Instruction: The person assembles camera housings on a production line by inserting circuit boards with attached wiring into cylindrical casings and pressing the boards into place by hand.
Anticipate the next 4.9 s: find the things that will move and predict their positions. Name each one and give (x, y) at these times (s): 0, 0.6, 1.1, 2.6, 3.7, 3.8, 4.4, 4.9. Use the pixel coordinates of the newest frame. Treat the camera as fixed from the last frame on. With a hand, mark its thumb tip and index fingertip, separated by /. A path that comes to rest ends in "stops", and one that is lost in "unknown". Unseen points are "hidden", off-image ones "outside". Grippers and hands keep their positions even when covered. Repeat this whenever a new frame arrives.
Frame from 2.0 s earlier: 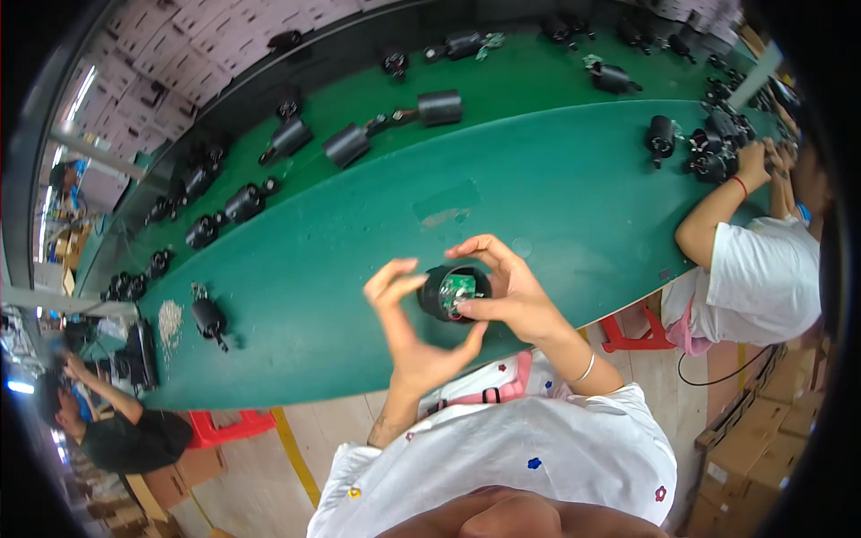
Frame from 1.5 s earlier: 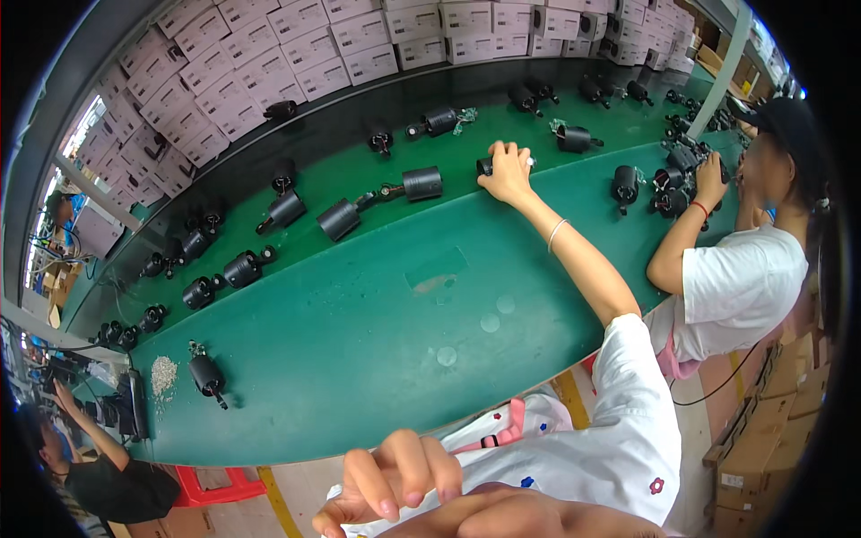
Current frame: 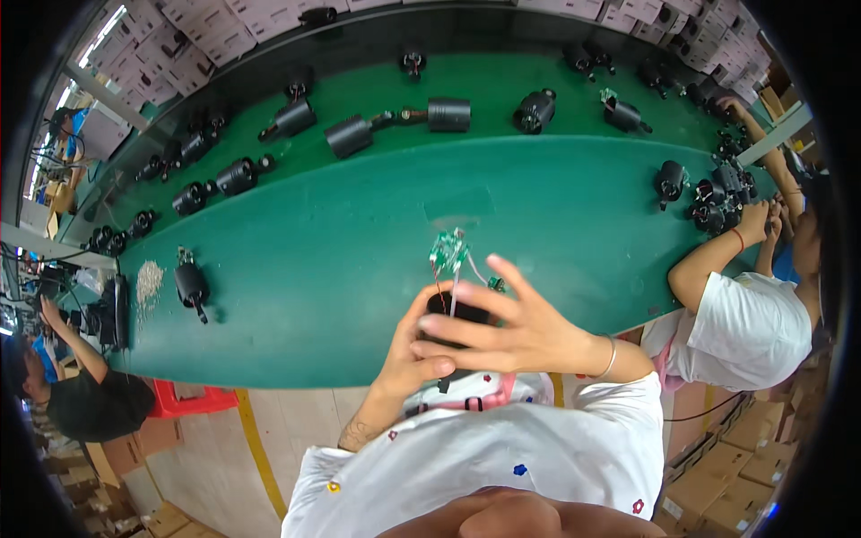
black cylindrical camera housing with wired circuit board: (455, 327) (465, 372) (481, 356) (473, 344) (486, 319) (489, 311) (482, 324) (478, 325)
left hand: (449, 365)/(456, 285) (445, 403)/(486, 330) (483, 390)/(491, 328) (487, 367)/(478, 303) (516, 333)/(493, 293) (516, 329)/(492, 283) (504, 323)/(493, 271) (491, 315)/(484, 286)
right hand: (458, 339)/(429, 346) (496, 309)/(491, 278) (521, 293)/(522, 295) (498, 314)/(511, 304) (512, 306)/(523, 301) (521, 298)/(533, 293) (496, 332)/(494, 333) (490, 326)/(485, 319)

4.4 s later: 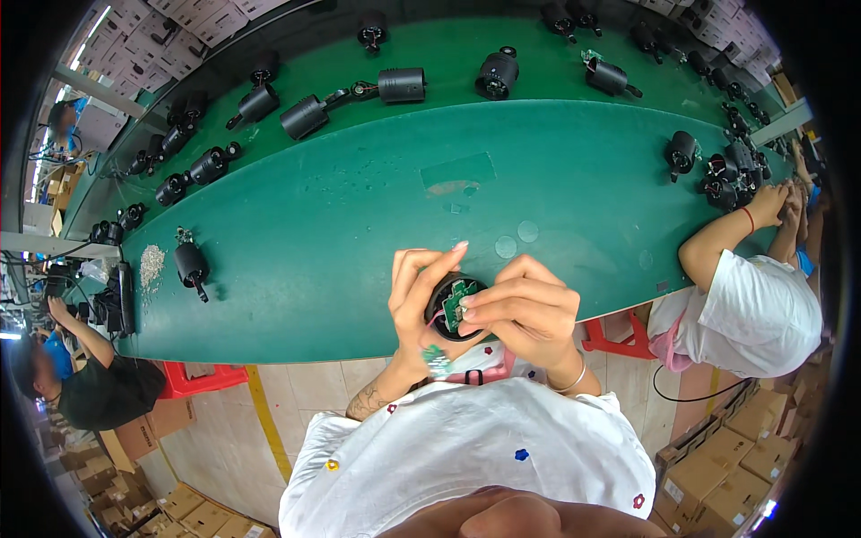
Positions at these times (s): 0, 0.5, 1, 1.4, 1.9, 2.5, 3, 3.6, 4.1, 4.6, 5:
black cylindrical camera housing with wired circuit board: (456, 307) (452, 308) (452, 304) (444, 309) (444, 303) (455, 300) (464, 288) (455, 275) (460, 265) (467, 271) (456, 278)
left hand: (485, 305)/(470, 250) (471, 296)/(461, 265) (476, 299)/(462, 264) (471, 304)/(458, 272) (475, 300)/(442, 247) (481, 289)/(447, 240) (484, 291)/(457, 227) (485, 274)/(436, 217) (484, 271)/(456, 229) (493, 281)/(461, 235) (488, 281)/(448, 254)
right hand: (472, 316)/(468, 318) (467, 308)/(460, 302) (469, 297)/(458, 297) (471, 300)/(452, 305) (459, 296)/(457, 275) (443, 317)/(432, 272) (453, 307)/(443, 256) (471, 304)/(455, 252) (465, 297)/(478, 269) (481, 284)/(493, 266) (461, 296)/(468, 286)

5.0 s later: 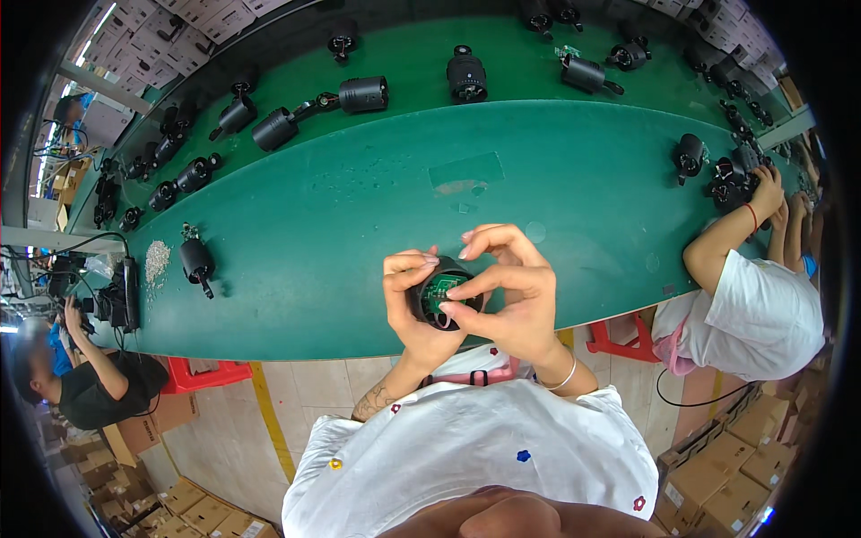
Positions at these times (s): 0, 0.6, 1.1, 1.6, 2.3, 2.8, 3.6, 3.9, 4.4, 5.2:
black cylindrical camera housing with wired circuit board: (444, 292) (455, 293) (452, 287) (460, 280) (462, 275) (544, 85) (531, 66) stops
black cylindrical camera housing with wired circuit board: (583, 74) (583, 74) (583, 74) (583, 74) (583, 74) (583, 74) (617, 79) (569, 240) (534, 305) (532, 323)
left hand: (481, 293)/(437, 266) (478, 292)/(447, 280) (469, 282)/(442, 274) (473, 279)/(450, 271) (483, 280)/(444, 255) (498, 263)/(488, 242) (510, 268)/(503, 248) (537, 265)/(516, 225) (510, 334)/(520, 275) (486, 339)/(527, 281)
right hand: (449, 312)/(455, 302) (451, 308)/(453, 301) (449, 307)/(458, 291) (446, 310)/(467, 258) (458, 302)/(465, 235) (533, 99)/(528, 74) (581, 106)/(587, 79) (525, 267)/(535, 215) (535, 249)/(518, 230) (559, 268)/(555, 238)

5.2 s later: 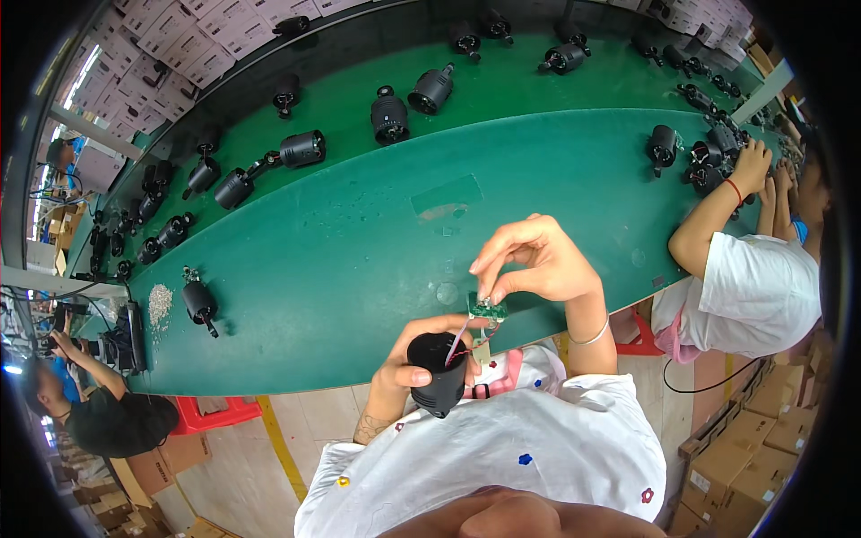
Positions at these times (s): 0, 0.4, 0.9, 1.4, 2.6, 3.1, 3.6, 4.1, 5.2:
black cylindrical camera housing with wired circuit board: (437, 370) (454, 364) (467, 363) (469, 341) (484, 349) (471, 340) (473, 345) (492, 313) (479, 294)
left hand: (420, 378)/(471, 313) (471, 392)/(467, 287) (475, 397)/(486, 318) (487, 366)/(450, 305) (496, 381)/(480, 307) (492, 378)/(491, 296) (451, 361)/(498, 287) (513, 347)/(491, 265) (513, 317)/(474, 248)
right hand: (493, 300)/(479, 270) (502, 307)/(498, 290) (491, 329)/(499, 322) (496, 276)/(540, 278) (491, 264)/(521, 277) (499, 259)/(514, 278) (516, 278)/(518, 270) (510, 282)/(518, 269) (496, 307)/(492, 301)

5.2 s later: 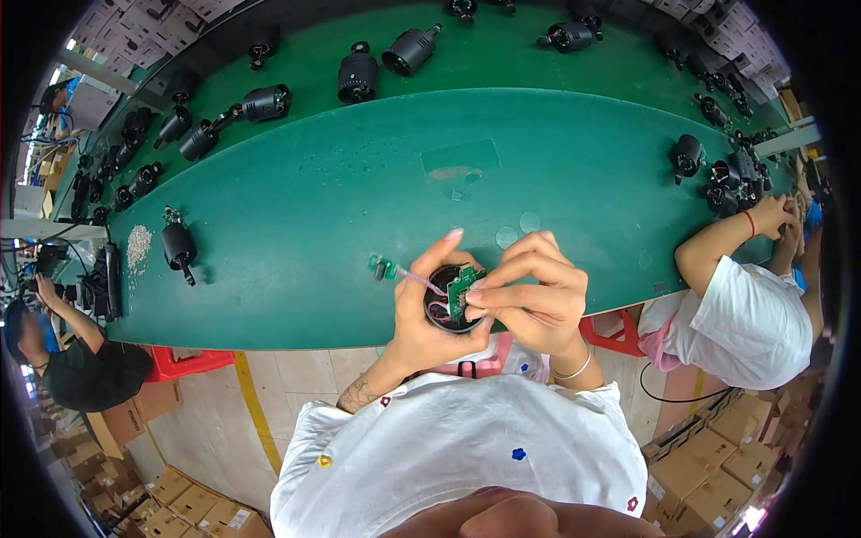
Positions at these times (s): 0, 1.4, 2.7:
left hand: (491, 317)/(458, 236) (472, 286)/(431, 218) (489, 297)/(435, 214)
right hand: (473, 306)/(470, 302) (460, 293)/(452, 292) (452, 310)/(437, 237)

